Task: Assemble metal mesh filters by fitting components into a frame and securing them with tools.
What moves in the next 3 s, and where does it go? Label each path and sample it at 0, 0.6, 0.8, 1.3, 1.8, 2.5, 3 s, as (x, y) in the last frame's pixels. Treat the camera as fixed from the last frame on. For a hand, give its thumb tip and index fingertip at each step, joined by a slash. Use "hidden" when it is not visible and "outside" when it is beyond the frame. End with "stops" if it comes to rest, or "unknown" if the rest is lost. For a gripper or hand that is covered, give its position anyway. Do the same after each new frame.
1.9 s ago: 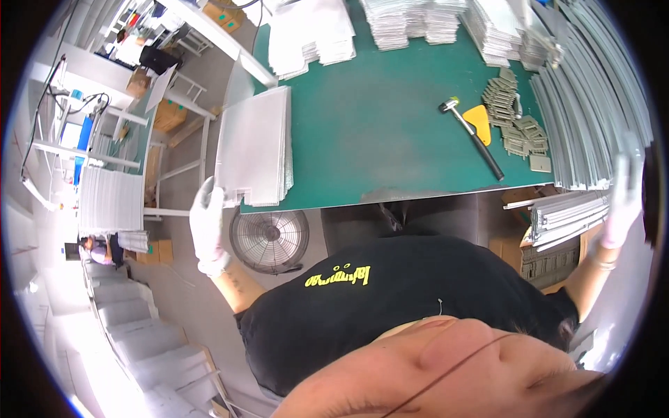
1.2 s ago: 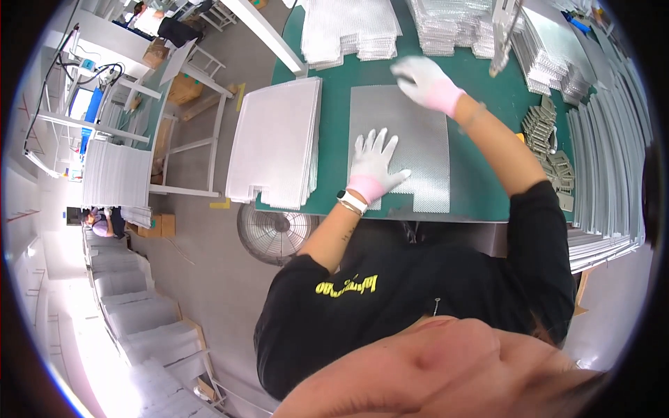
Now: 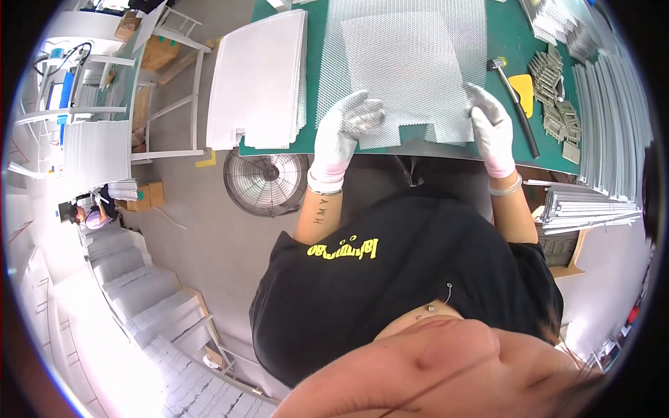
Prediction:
notched metal mesh sheet: (403, 52) (402, 71) (403, 74) (401, 77) (407, 76) stops
left hand: (314, 106)/(360, 89) (380, 124)/(348, 100) (382, 127)/(351, 103) (381, 127)/(347, 102) (382, 125)/(367, 92) (358, 138)/(342, 109) (380, 145)/(368, 115)
right hand: (470, 109)/(468, 87) (457, 114)/(460, 90) (455, 112)/(458, 90) (453, 116)/(456, 93) (463, 92)/(468, 72) unknown

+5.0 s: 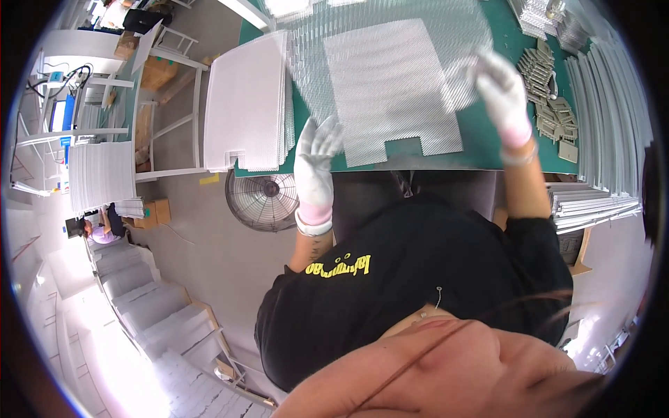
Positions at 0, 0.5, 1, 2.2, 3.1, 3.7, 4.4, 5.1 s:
notched metal mesh sheet: (385, 52) (391, 81) (391, 88) stops
left hand: (316, 152)/(313, 120) (365, 141)/(337, 120) (366, 140)/(337, 116) (374, 153)/(346, 120) (363, 170)/(340, 142) (369, 173)/(349, 145) (356, 170)/(337, 144) (356, 131)/(330, 112)
right hand: (476, 73)/(469, 48) (451, 132)/(450, 111) (445, 132)/(448, 111) outside outside outside outside (455, 129)/(468, 96)

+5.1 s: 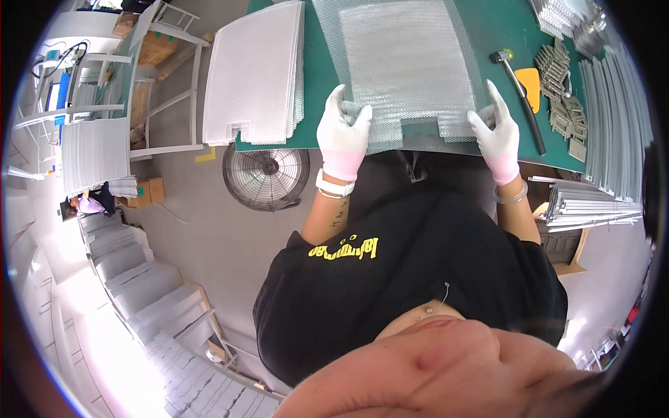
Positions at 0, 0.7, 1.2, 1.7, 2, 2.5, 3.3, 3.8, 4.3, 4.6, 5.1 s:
notched metal mesh sheet: hidden hidden hidden hidden hidden hidden (404, 48) (401, 65) (402, 65) (403, 68) (411, 89)
left hand: (366, 110)/(339, 90) (370, 103)/(343, 82) (361, 100)/(332, 74) (357, 105)/(331, 74) (378, 103)/(355, 67) (372, 116)/(350, 83) (367, 104)/(341, 76) (386, 107)/(357, 75) (386, 108)/(357, 75) (380, 108)/(369, 70) (414, 199)/(416, 193)
right hand: (468, 113)/(482, 81) (460, 112)/(466, 91) (479, 87)/(481, 71) (591, 30)/(596, 28) unknown

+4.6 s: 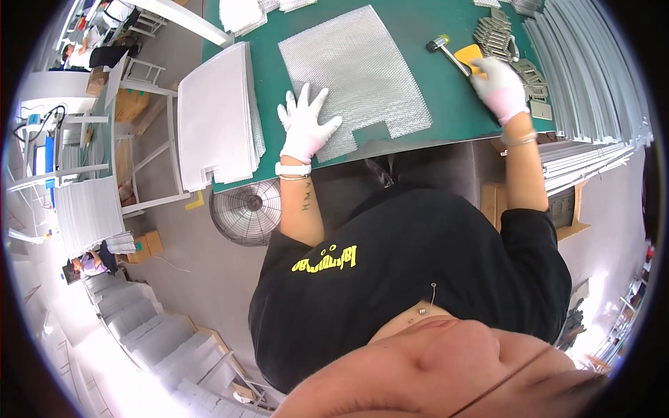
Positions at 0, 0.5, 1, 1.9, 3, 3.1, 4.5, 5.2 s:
notched metal mesh sheet: (353, 79) (362, 97) (364, 100) (364, 104) (379, 124) (381, 125) (370, 83) (370, 83)
gray plastic latch: hidden (517, 91) (391, 171) (388, 173) (432, 166) (433, 169) (387, 126) (387, 126)
bendable metal frame strip: hidden hidden hidden hidden hidden hidden (381, 158) (471, 177)
left hand: (339, 121)/(322, 89) (385, 201)/(387, 195) (363, 166)/(376, 166) (379, 169)/(389, 175) (420, 156)/(423, 125) (421, 159)/(423, 128) (249, 181)/(274, 160) (332, 171)/(352, 161)
right hand: (479, 77)/(475, 65) (512, 95)/(512, 89) (400, 168)/(393, 170) (411, 155)/(409, 162) (435, 153)/(430, 152) (436, 156)/(430, 155) (505, 164)/(490, 156) (512, 49)/(493, 43)

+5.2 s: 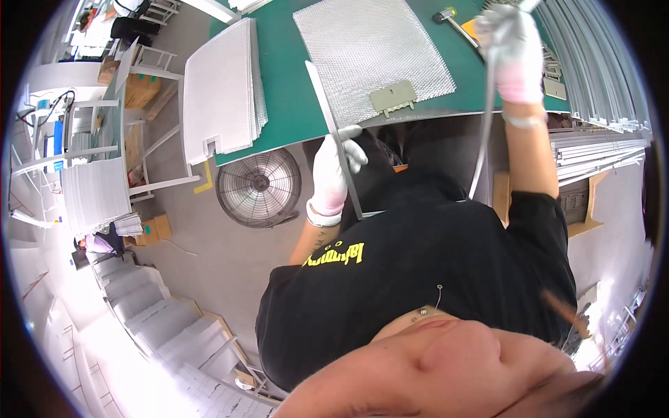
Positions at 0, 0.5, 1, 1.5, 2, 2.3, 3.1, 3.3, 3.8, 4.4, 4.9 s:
notched metal mesh sheet: (372, 52) (369, 73) (350, 33) (349, 29) (348, 31) (348, 30) (360, 27) (352, 33) (379, 21) (414, 15) (374, 17)
gray plastic latch: (392, 97) (366, 134) (356, 69) (354, 65) (354, 66) (354, 65) (374, 69) (368, 73) (395, 71) (430, 82) (413, 108)
bendable metal frame strip: (483, 146) (453, 119) (442, 104) (443, 103) (442, 102) (440, 102) (462, 117) (455, 118) (472, 124) (486, 142) (481, 153)
left hand: (333, 138)/(355, 130) (414, 131)/(428, 129) (416, 62)/(426, 60) (401, 49)/(416, 48) (404, 48)/(416, 47) (395, 45)/(414, 44) (334, 95)/(330, 79) (294, 87)/(304, 73) (315, 75)/(317, 56) (350, 104)/(318, 59) (323, 152)/(262, 107)
right hand: (519, 13)/(499, 8) (438, 85)/(434, 79) (442, 113)/(438, 90) (448, 112)/(437, 89) (446, 113)/(441, 88) (439, 117)/(438, 91) (424, 60)/(424, 59) (423, 63)/(425, 60) (455, 67)/(454, 62) (486, 84)/(481, 68) (480, 96)/(472, 76)

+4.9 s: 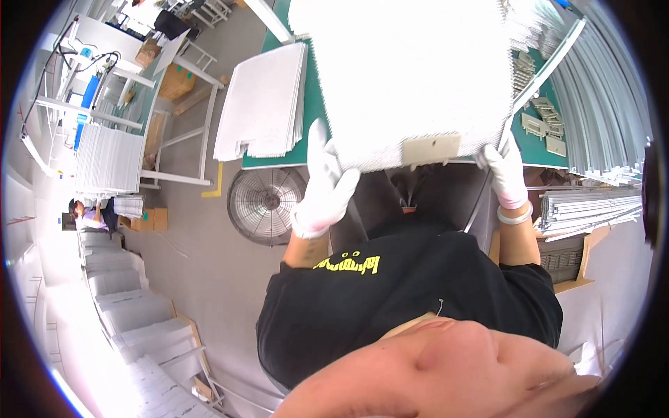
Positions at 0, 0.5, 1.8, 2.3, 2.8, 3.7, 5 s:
notched metal mesh sheet: (410, 68) (338, 33) outside outside (421, 0) (409, 17) (421, 67)
gray plastic latch: (431, 149) (383, 116) (442, 60) (430, 55) (428, 65) (426, 80) (420, 113)
bendable metal frame strip: (483, 188) (407, 189) (421, 121) (412, 122) (413, 124) (421, 119) (419, 118)
left hand: (353, 172)/(310, 121) (283, 149)/(261, 130) (338, 61)/(330, 41) (331, 67)/(328, 60) (326, 65)/(324, 54) (354, 79)/(342, 87) (356, 84)/(344, 61)
right hand: (486, 143)/(482, 128) (468, 111)/(465, 67) (506, 73)/(508, 53) (502, 69)/(505, 49) (500, 75)/(502, 60) (490, 78)/(491, 63) (494, 84)/(493, 68)

